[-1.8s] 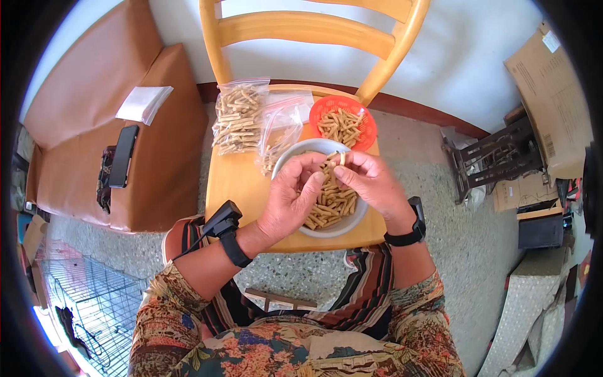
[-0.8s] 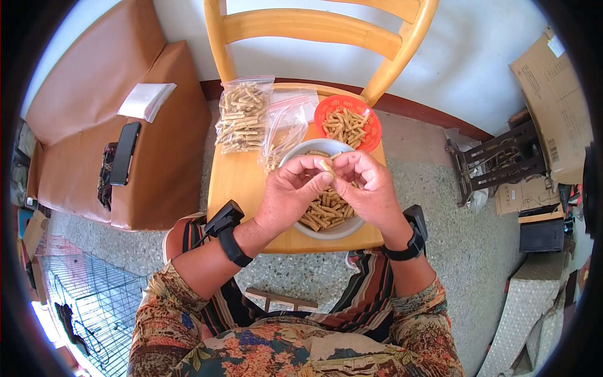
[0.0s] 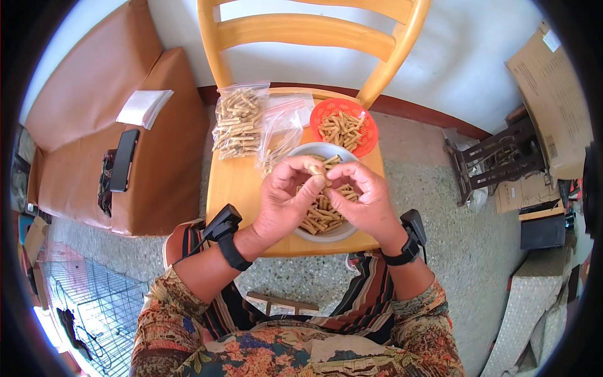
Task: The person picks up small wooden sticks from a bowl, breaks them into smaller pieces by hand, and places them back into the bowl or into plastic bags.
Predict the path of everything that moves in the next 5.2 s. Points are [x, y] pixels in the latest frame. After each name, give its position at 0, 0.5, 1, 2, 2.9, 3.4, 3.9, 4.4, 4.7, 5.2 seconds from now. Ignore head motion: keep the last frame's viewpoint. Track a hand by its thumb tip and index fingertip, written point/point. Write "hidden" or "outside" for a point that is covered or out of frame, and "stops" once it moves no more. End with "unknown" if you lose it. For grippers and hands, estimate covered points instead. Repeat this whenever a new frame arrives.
small wooden stick: [320, 175] [323, 176] [324, 178] [320, 125] hidden hidden hidden hidden hidden hidden
left hand: [322, 183]/[320, 170] [314, 171]/[323, 164] [311, 173]/[321, 167] [310, 171]/[325, 172] [269, 131]/[259, 110] [272, 139]/[268, 117] [269, 135]/[258, 107] [350, 261]/[351, 259] [349, 255]/[350, 253] [341, 226]/[343, 223]
right hand: [328, 192]/[331, 179] [327, 189]/[328, 178] [328, 190]/[329, 176] [332, 138]/[337, 123] [297, 164]/[279, 141] [293, 165]/[290, 160] [333, 147]/[333, 136] [353, 164]/[354, 162] [339, 177]/[344, 171] [338, 185]/[342, 182]

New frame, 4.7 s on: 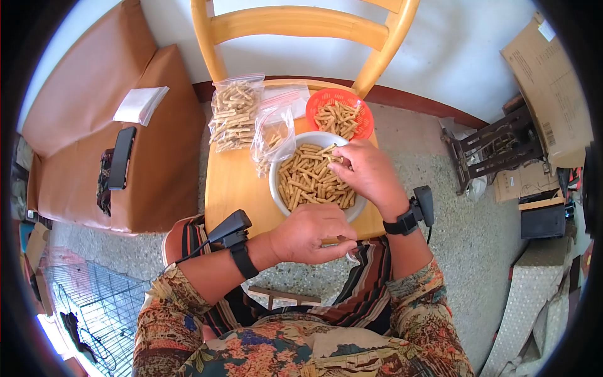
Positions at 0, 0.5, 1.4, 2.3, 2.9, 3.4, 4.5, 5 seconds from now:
small wooden stick: hidden hidden [327, 161] [329, 164] [333, 163] [289, 119] hidden hidden
left hand: [349, 243]/[350, 241] [339, 212]/[341, 210] [322, 170]/[322, 163] [316, 170]/[328, 176] [326, 183]/[331, 171] [324, 191]/[326, 194] [250, 127]/[247, 108] [257, 161]/[277, 161]
right hand: [337, 165]/[341, 159] [336, 173]/[340, 169] [331, 161]/[327, 154] [337, 157]/[326, 153] [347, 151]/[332, 152] [302, 123]/[299, 111] [316, 133]/[308, 119] [332, 169]/[328, 165]

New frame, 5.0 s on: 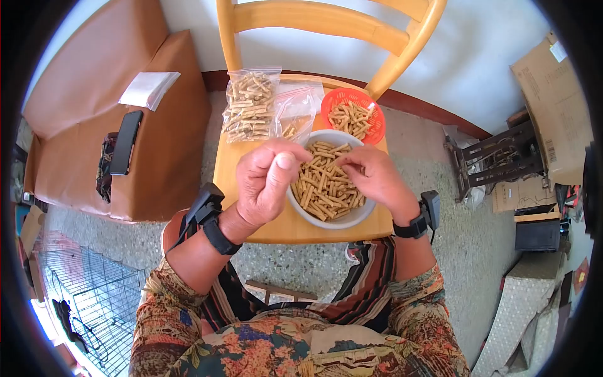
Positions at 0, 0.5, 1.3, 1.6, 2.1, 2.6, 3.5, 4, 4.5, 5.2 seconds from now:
small wooden stick: hidden hidden [351, 155] [353, 157] [352, 156] [352, 130] hidden hidden hidden hidden
left hand: [285, 155]/[302, 157] [327, 162]/[340, 162] [339, 161]/[340, 154] [340, 163]/[345, 159] [338, 163]/[345, 167] [348, 176]/[354, 173] [359, 265]/[354, 255] [358, 261]/[358, 252] [349, 197]/[351, 191] [333, 158]/[332, 148]
right hand: [347, 169]/[343, 164] [354, 177]/[355, 171] [358, 164]/[352, 154] [353, 161]/[351, 154] [357, 157]/[353, 149] [361, 133]/[363, 120] [345, 173]/[343, 169] [330, 188]/[321, 178] [348, 161]/[343, 148] [352, 157]/[344, 149]

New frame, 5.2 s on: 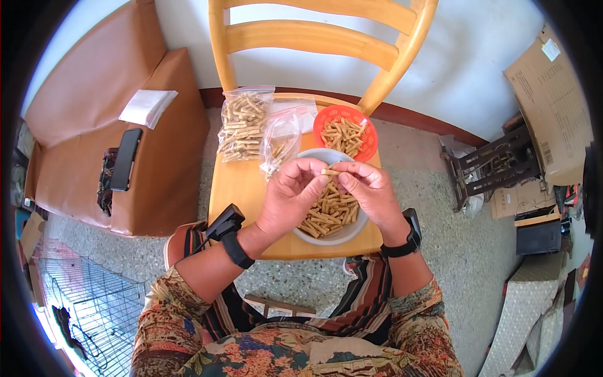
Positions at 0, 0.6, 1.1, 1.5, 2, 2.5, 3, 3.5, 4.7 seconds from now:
small wooden stick: [331, 172] [337, 173] [331, 180] [328, 184] [329, 177] [292, 136] hidden hidden hidden
left hand: [322, 178]/[322, 168] [328, 187]/[325, 178] [326, 183]/[329, 174] [324, 183]/[326, 173] [325, 184]/[327, 164] [339, 217]/[343, 209] [345, 230]/[348, 227] [349, 249]/[348, 244] [328, 185]/[332, 178]
right hand: [341, 176]/[334, 168] [343, 176]/[341, 165] [336, 189]/[335, 177] [333, 196]/[332, 186] [333, 190]/[337, 179] [306, 144]/[310, 134] [324, 151]/[324, 148] [323, 175]/[321, 170] [346, 183]/[345, 172]

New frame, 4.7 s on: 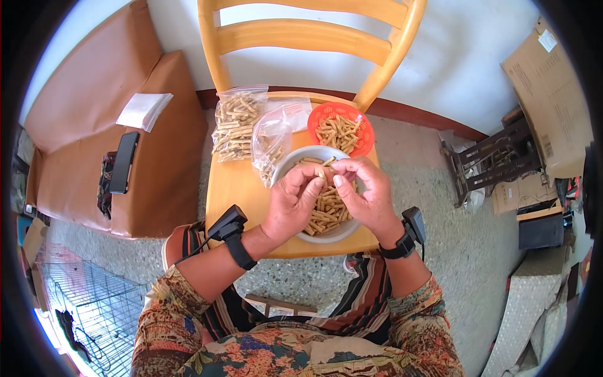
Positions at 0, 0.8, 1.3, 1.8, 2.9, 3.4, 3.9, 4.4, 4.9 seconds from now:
small wooden stick: [322, 175] [332, 175] [329, 175] [325, 135] hidden hidden hidden hidden hidden
left hand: [321, 182]/[324, 174] [328, 190]/[323, 159] [326, 187]/[322, 167] [321, 189]/[315, 175] [346, 250]/[341, 247] [318, 185]/[313, 157] [315, 176]/[320, 166] [315, 176]/[323, 165] [308, 167]/[320, 167]
right hand: [338, 179]/[337, 168] [343, 174]/[338, 164] [337, 173]/[331, 165] [342, 137]/[340, 124] [315, 188]/[315, 183] [331, 169]/[330, 164] [328, 178]/[327, 167] stops

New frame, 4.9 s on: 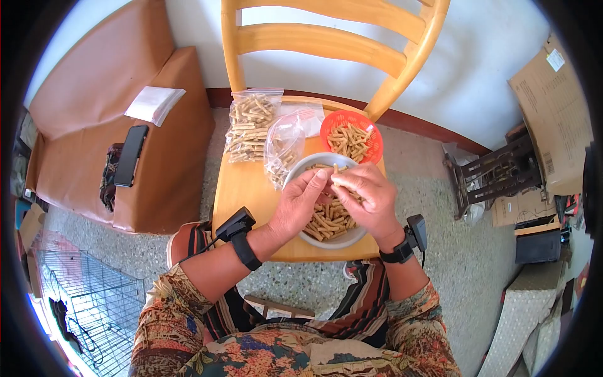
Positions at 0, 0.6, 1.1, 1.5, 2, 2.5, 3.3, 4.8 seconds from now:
small wooden stick: [335, 172] [341, 183] [344, 187] [344, 184] [346, 170] [286, 137] hidden hidden
left hand: [323, 174]/[334, 175] [333, 185]/[341, 179] [335, 189]/[341, 184] [340, 195]/[344, 181] [332, 183]/[328, 162] [344, 228]/[344, 226] [355, 266]/[350, 260] [332, 191]/[329, 176]
right hand: [339, 187]/[340, 177] [346, 196]/[346, 191] [350, 195]/[354, 186] [355, 185]/[355, 175] [357, 177]/[360, 167] [299, 135]/[298, 122] [319, 195]/[318, 190] [351, 175]/[346, 168]

